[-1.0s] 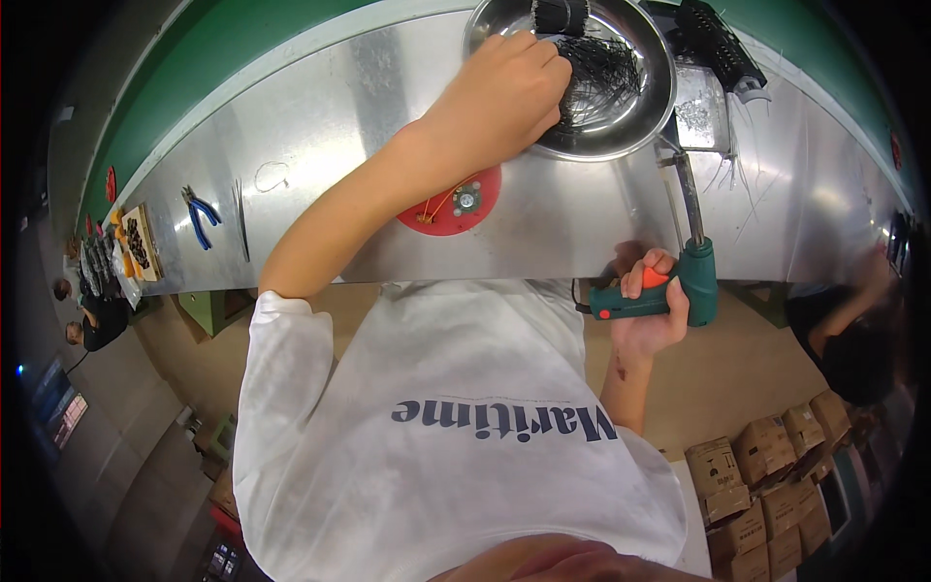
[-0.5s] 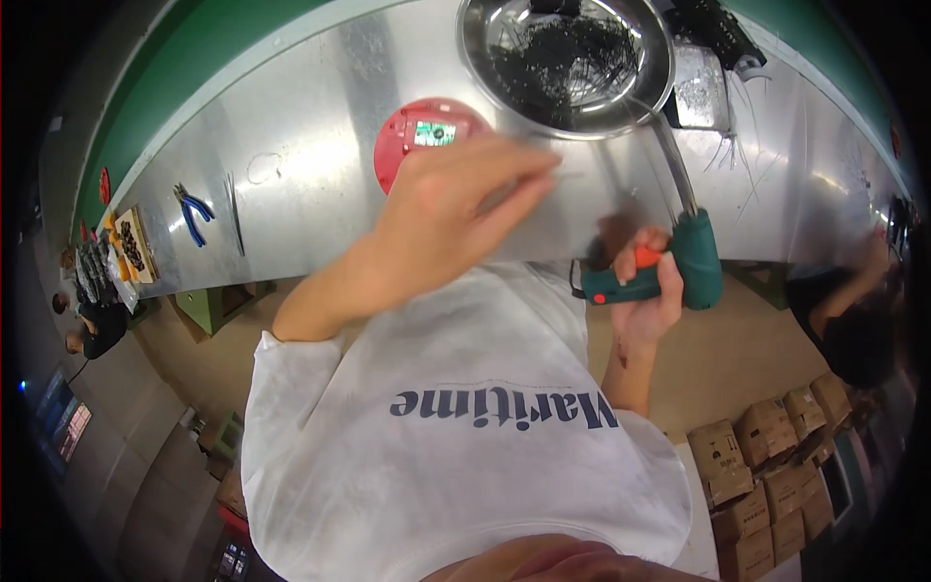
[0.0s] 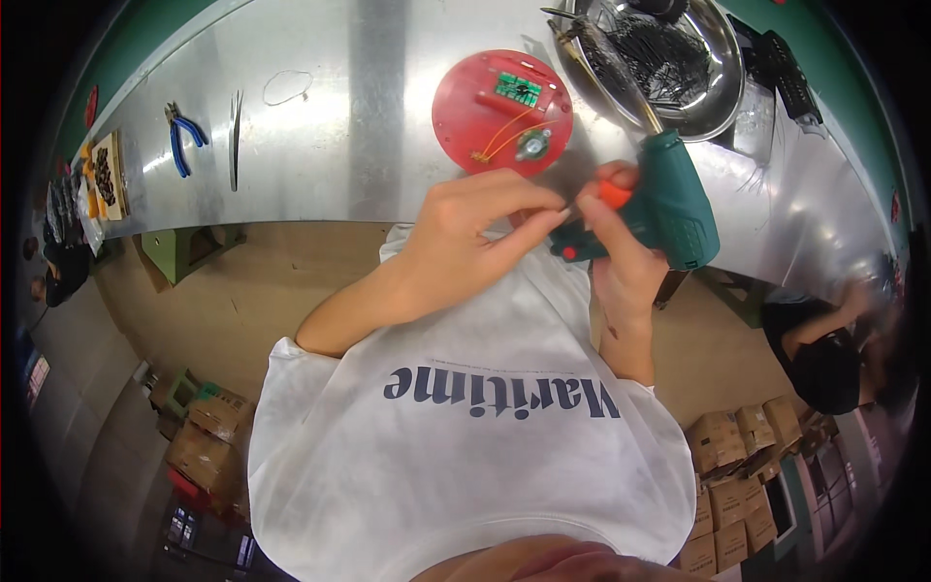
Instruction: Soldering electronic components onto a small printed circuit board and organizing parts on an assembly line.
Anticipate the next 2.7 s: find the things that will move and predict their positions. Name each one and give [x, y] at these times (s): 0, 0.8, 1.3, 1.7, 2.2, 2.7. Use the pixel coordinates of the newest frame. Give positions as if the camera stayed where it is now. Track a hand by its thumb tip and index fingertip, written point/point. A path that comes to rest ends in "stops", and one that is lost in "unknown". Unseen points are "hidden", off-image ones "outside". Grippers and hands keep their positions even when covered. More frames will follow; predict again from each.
green soldering gun: [663, 196] [641, 166] [660, 182] [618, 162] [661, 183] [629, 161]
short thin black wire: [569, 208] hidden hidden [511, 206] hidden hidden
orange lead wires: [503, 137] [503, 137] [503, 137] [503, 137] [529, 152] [540, 171]
left hand: [543, 217]/[553, 204] [515, 175]/[517, 166] [430, 155]/[481, 138] [495, 190]/[503, 174] [513, 168]/[515, 156] [512, 186]/[520, 171]
right hand: [586, 208]/[621, 168] [563, 180]/[595, 148] [586, 193]/[615, 161] [542, 191]/[565, 156] [584, 198]/[617, 161] [554, 181]/[579, 149]

